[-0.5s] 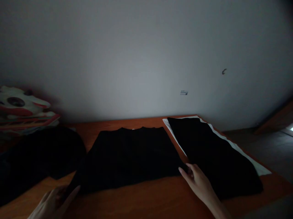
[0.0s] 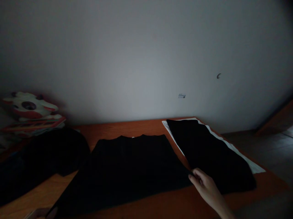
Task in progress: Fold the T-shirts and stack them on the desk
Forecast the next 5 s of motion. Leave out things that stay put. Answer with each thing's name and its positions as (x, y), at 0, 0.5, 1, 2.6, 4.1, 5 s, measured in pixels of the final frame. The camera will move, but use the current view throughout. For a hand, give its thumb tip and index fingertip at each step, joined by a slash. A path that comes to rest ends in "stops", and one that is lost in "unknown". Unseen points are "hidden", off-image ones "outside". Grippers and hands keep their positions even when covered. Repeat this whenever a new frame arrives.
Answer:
black T-shirt with gray graphic: (132, 170) (132, 179) (131, 176) (152, 163) (205, 154) (205, 154)
black T-shirt with PAWS print: (45, 157) (45, 157) (45, 157) (45, 157) (45, 157) (50, 164)
right hand: (188, 175)/(193, 182) (165, 168)/(163, 162) (146, 153)/(150, 144) (198, 176)/(190, 168) (147, 153)/(147, 149) (146, 154)/(145, 154)

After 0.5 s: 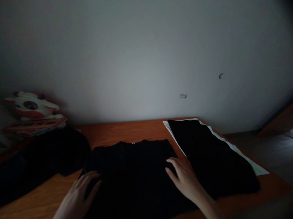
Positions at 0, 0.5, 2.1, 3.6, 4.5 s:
black T-shirt with gray graphic: (134, 179) (133, 176) (154, 163) (208, 154) (208, 154)
black T-shirt with PAWS print: (46, 156) (46, 156) (46, 156) (46, 156) (52, 163)
left hand: (106, 180)/(108, 170) (115, 162)/(116, 153) (131, 131)/(129, 131) (69, 163)/(57, 166) (89, 161)/(90, 158)
right hand: (167, 169)/(165, 162) (148, 153)/(151, 144) (200, 177)/(193, 169) (149, 153)/(149, 149) (148, 154)/(147, 154)

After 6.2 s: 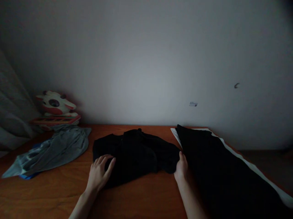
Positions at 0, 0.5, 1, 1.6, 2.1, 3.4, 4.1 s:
black T-shirt with PAWS print: (134, 156) (135, 155) (135, 160) (134, 162) (134, 162) (131, 169) (130, 168)
left hand: (116, 161)/(114, 157) (114, 159)/(113, 158) (131, 179)/(133, 180) (121, 163)/(119, 160) (110, 160)/(110, 161) (107, 162)/(99, 155) (114, 158)/(120, 160)
right hand: (180, 152)/(177, 149) (174, 151)/(176, 150) (157, 158)/(157, 156) (151, 162)/(153, 161) (154, 161)/(154, 163) (165, 167)/(165, 168) (114, 218)/(118, 218)

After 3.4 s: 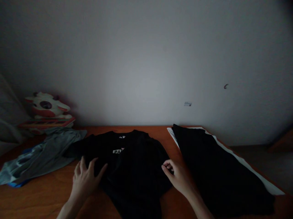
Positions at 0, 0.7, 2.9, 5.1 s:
black T-shirt with PAWS print: (129, 169) (128, 169) (133, 169) (134, 165)
left hand: (104, 164)/(96, 157) (112, 160)/(118, 161) (118, 164)/(119, 162) (103, 159)/(98, 157)
right hand: (162, 166)/(163, 166) (114, 218)/(118, 218) (163, 154)/(161, 150) (178, 148)/(176, 147)

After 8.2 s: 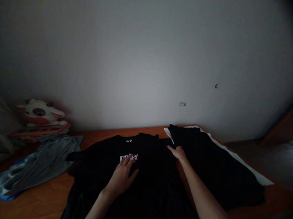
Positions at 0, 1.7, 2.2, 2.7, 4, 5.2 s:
black T-shirt with PAWS print: (130, 179) (127, 173) (125, 173) (124, 173) (126, 177) (125, 178)
left hand: (135, 169)/(135, 162) (143, 139)/(149, 139) (146, 143)/(149, 143) unknown
right hand: (169, 146)/(173, 148) (169, 146)/(165, 146) (166, 169)/(162, 155) (168, 163)/(163, 160) (165, 163)/(163, 161) (141, 154)/(140, 153)

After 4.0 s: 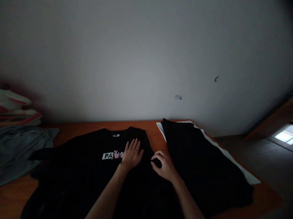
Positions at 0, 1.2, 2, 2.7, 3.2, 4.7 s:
left hand: (142, 150)/(140, 142) (42, 165)/(41, 166) (32, 167)/(39, 163) (70, 163)/(75, 155) (89, 169)/(90, 163) (105, 156)/(104, 146)
right hand: (153, 163)/(152, 160) (126, 153)/(125, 152) (111, 161)/(107, 162) (111, 162)/(108, 159) (111, 162)/(108, 160) (125, 155)/(120, 150)

